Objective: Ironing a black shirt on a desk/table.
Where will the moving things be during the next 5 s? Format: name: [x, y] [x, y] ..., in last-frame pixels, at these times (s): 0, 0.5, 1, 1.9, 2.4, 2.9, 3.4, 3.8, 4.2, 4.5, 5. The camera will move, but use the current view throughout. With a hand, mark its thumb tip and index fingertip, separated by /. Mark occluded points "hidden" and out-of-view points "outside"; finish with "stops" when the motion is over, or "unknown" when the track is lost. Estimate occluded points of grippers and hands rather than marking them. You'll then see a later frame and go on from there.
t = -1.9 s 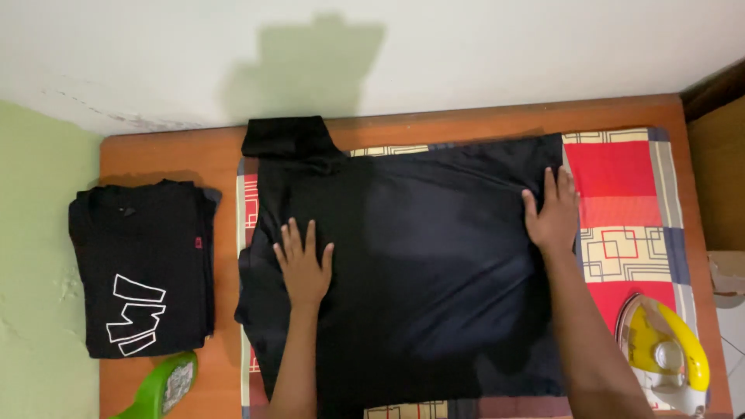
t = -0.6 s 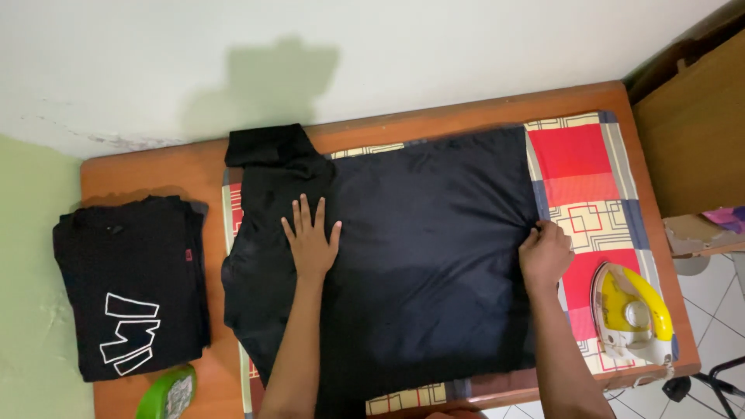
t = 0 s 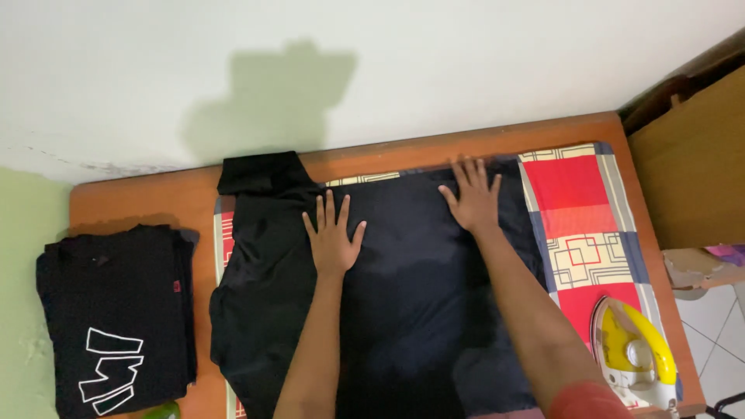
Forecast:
yellow and white iron: [632, 353] [632, 353] [632, 353] [632, 353] [632, 353] [632, 353] [632, 353] [626, 349] [621, 338] [629, 396] outside
plain black shirt: [390, 297] [390, 297] [390, 297] [393, 325] [394, 348] [413, 343] stops
left hand: [363, 223]/[344, 196] [361, 229]/[344, 201] [356, 327]/[333, 300] outside outside [368, 401]/[350, 374] [374, 397]/[355, 369] [465, 384]/[447, 355] [572, 377]/[566, 345] [503, 376]/[491, 350] outside/[272, 417]
right hand: [441, 187]/[455, 156] [494, 185]/[517, 159] [419, 342]/[433, 310] [567, 404]/[584, 409] outside/[602, 414] [441, 396]/[453, 360] [539, 379]/[556, 352] [649, 367]/[684, 364] [639, 343]/[656, 344] [646, 407]/[676, 410] outside

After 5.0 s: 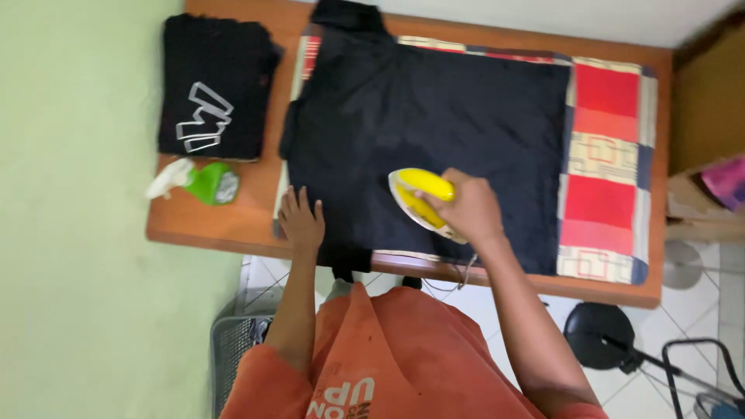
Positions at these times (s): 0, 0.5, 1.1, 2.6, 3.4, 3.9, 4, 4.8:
yellow and white iron: [428, 203] [358, 206] [351, 212] [390, 198] [413, 190] [439, 131] [409, 150] [337, 186]
left hand: [318, 200]/[301, 187] [313, 229]/[305, 230] [301, 240]/[292, 215] [332, 230]/[297, 204] [329, 224]/[302, 200] [322, 208]/[301, 186] [319, 206]/[296, 185] [307, 209]/[288, 189]
right hand: [418, 192]/[441, 187] [334, 205]/[348, 192] [331, 215]/[339, 197] [374, 188]/[391, 183] [399, 178]/[412, 169] [415, 129]/[443, 109] [385, 149]/[407, 130] [316, 194]/[319, 173]

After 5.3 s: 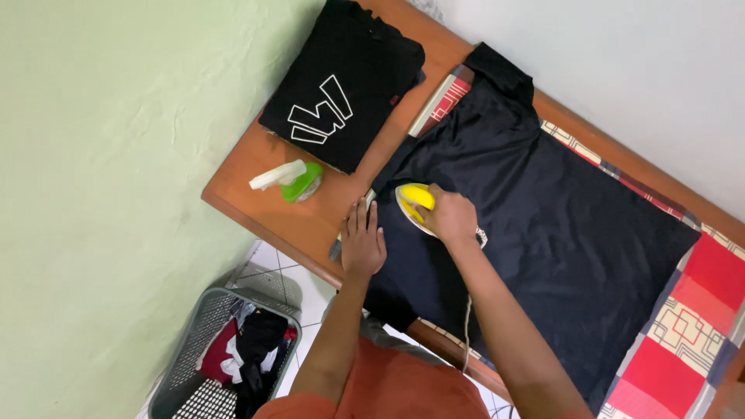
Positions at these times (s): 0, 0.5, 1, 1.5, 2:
yellow and white iron: [426, 209] [468, 225] [559, 306] [623, 368] [620, 346]
left hand: [380, 229]/[372, 202] [384, 229]/[376, 202] [424, 232]/[422, 212] [506, 304]/[515, 294] [535, 317]/[540, 307]
right hand: [414, 207]/[426, 193] [460, 216]/[477, 209] [568, 294]/[580, 301] [631, 366]/[638, 378] [629, 341]/[643, 340]

